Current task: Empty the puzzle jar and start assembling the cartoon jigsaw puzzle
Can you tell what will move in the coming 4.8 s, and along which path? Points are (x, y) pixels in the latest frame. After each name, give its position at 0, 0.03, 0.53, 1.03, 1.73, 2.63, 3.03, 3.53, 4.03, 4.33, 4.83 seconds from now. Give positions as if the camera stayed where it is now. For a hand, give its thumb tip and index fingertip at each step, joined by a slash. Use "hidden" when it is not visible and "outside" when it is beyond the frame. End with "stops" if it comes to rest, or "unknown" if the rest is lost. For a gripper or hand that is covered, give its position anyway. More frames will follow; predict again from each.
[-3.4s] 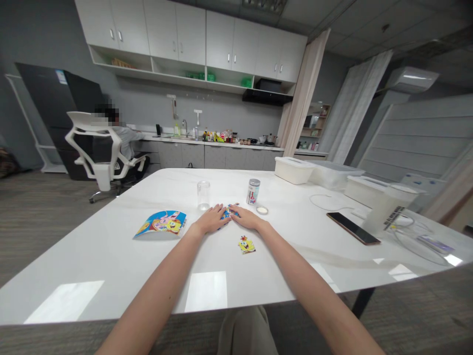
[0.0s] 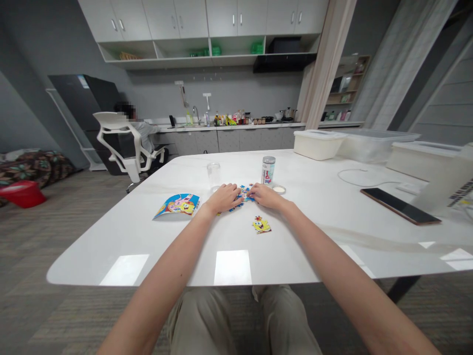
left hand: (243, 199)/(238, 196) (243, 199)/(238, 196) (226, 194)/(229, 194) (231, 194)/(233, 194) (235, 195)/(235, 194) (229, 196)/(229, 195) (233, 195)/(232, 196) (241, 194)/(224, 193) (225, 190)/(208, 186) (230, 190)/(220, 194) (230, 200)/(231, 204)
right hand: (253, 196)/(247, 197) (254, 196)/(247, 197) (263, 193)/(256, 195) (259, 202)/(258, 199) (260, 202)/(261, 201) (267, 204)/(269, 202) (266, 203)/(270, 203) (268, 199)/(269, 200) (269, 198)/(267, 199) (266, 200)/(268, 199) (266, 200)/(268, 202)

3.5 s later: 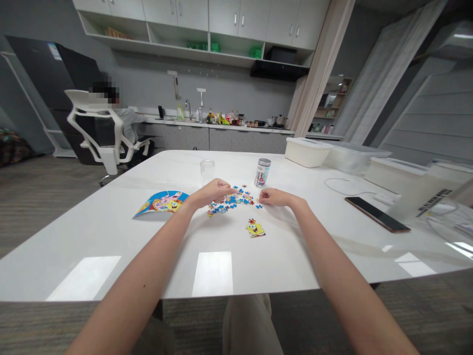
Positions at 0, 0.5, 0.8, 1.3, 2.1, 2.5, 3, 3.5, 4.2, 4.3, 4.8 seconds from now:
pile of loose jigsaw pieces: (234, 199) (232, 198) (232, 198) (237, 198) (231, 198) (231, 198) (231, 198) (232, 199) (224, 202) stops
left hand: (236, 195)/(218, 193) (220, 190)/(201, 185) (224, 191)/(213, 194) (222, 201)/(223, 205) (206, 198)/(209, 197) (205, 195)/(212, 193) (208, 194)/(213, 194) (218, 197)/(220, 198) (217, 196)/(219, 198) (216, 196)/(218, 197) (216, 197)/(211, 199)
right hand: (260, 202)/(261, 203) (262, 201)/(260, 201) (259, 202)/(260, 202) (259, 203)/(260, 205) (258, 201)/(256, 201) (256, 199)/(253, 199) (265, 201)/(259, 200) (256, 196)/(249, 197) (230, 208)/(225, 206) (228, 211)/(224, 209) (231, 210)/(228, 209)

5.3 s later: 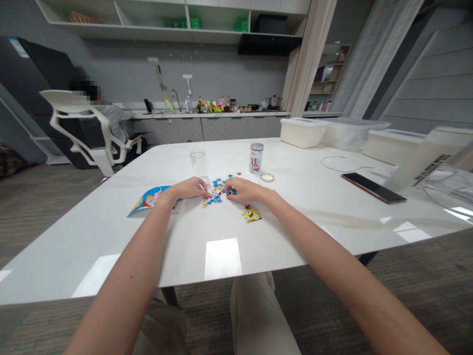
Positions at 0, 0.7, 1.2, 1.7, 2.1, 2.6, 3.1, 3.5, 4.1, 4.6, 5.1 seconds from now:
left hand: (212, 197)/(205, 195) (214, 196)/(208, 194) (217, 186)/(220, 185) (215, 186)/(218, 188) (213, 189)/(218, 182) (223, 183)/(221, 182) (226, 180)/(223, 179) (225, 184)/(223, 183) (227, 186)/(225, 187) (225, 175)/(222, 180) (223, 175)/(218, 177)
right hand: (229, 197)/(227, 194) (225, 199)/(220, 200) (232, 194)/(223, 198) (232, 193)/(223, 199) (232, 193)/(224, 198) (232, 188)/(225, 191) (227, 185)/(228, 186) (229, 181)/(228, 183) (228, 180)/(223, 180) (232, 178)/(229, 176) (233, 189)/(231, 187)

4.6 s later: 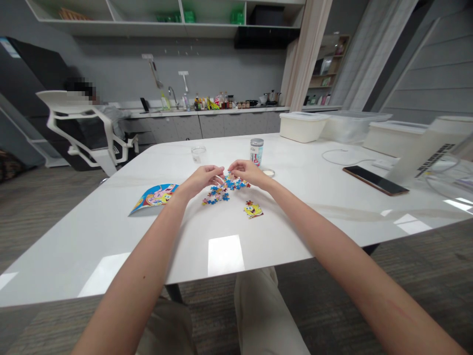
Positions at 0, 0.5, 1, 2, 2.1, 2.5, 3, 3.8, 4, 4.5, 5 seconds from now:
left hand: (226, 171)/(222, 177) (223, 171)/(218, 174) (215, 171)/(209, 173) (200, 184)/(204, 182) (201, 185)/(206, 183) (204, 186)/(208, 186) (206, 185)/(208, 186) (210, 185)/(209, 185) stops
right hand: (232, 174)/(229, 172) (233, 186)/(232, 184) (239, 192)/(236, 192) (251, 178)/(245, 175) (251, 179)/(246, 176) (251, 178)/(245, 175) (258, 169)/(252, 168) (259, 167)/(256, 169) (258, 168)/(255, 170) (249, 173)/(246, 173) (251, 174)/(247, 174)

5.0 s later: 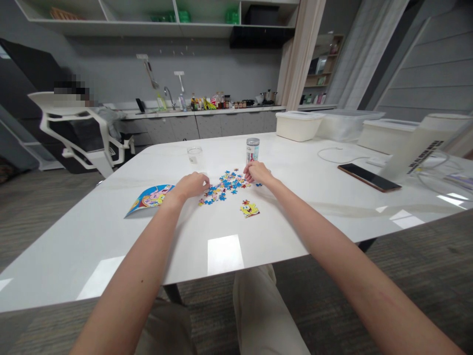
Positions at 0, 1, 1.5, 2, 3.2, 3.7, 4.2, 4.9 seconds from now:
left hand: (208, 186)/(207, 187) (225, 189)/(209, 189) (216, 197)/(209, 188) (212, 198)/(210, 187) (225, 199)/(211, 189) (225, 187)/(209, 188) (216, 198)/(211, 188) (225, 191)/(219, 187)

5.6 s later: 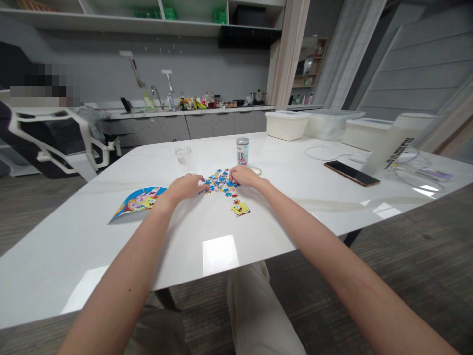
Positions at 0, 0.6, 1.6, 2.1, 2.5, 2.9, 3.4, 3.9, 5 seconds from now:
left hand: (208, 187)/(204, 182) (207, 186)/(207, 186) (207, 186)/(207, 187) (206, 186)/(204, 187) (208, 187)/(205, 186) (207, 187)/(205, 185) (207, 187)/(206, 185) (207, 187)/(206, 184) (224, 192)/(229, 192)
right hand: (234, 176)/(230, 182) (234, 177)/(231, 182) (222, 184)/(214, 184) (225, 183)/(217, 185) (224, 178)/(217, 180) (231, 172)/(227, 174) stops

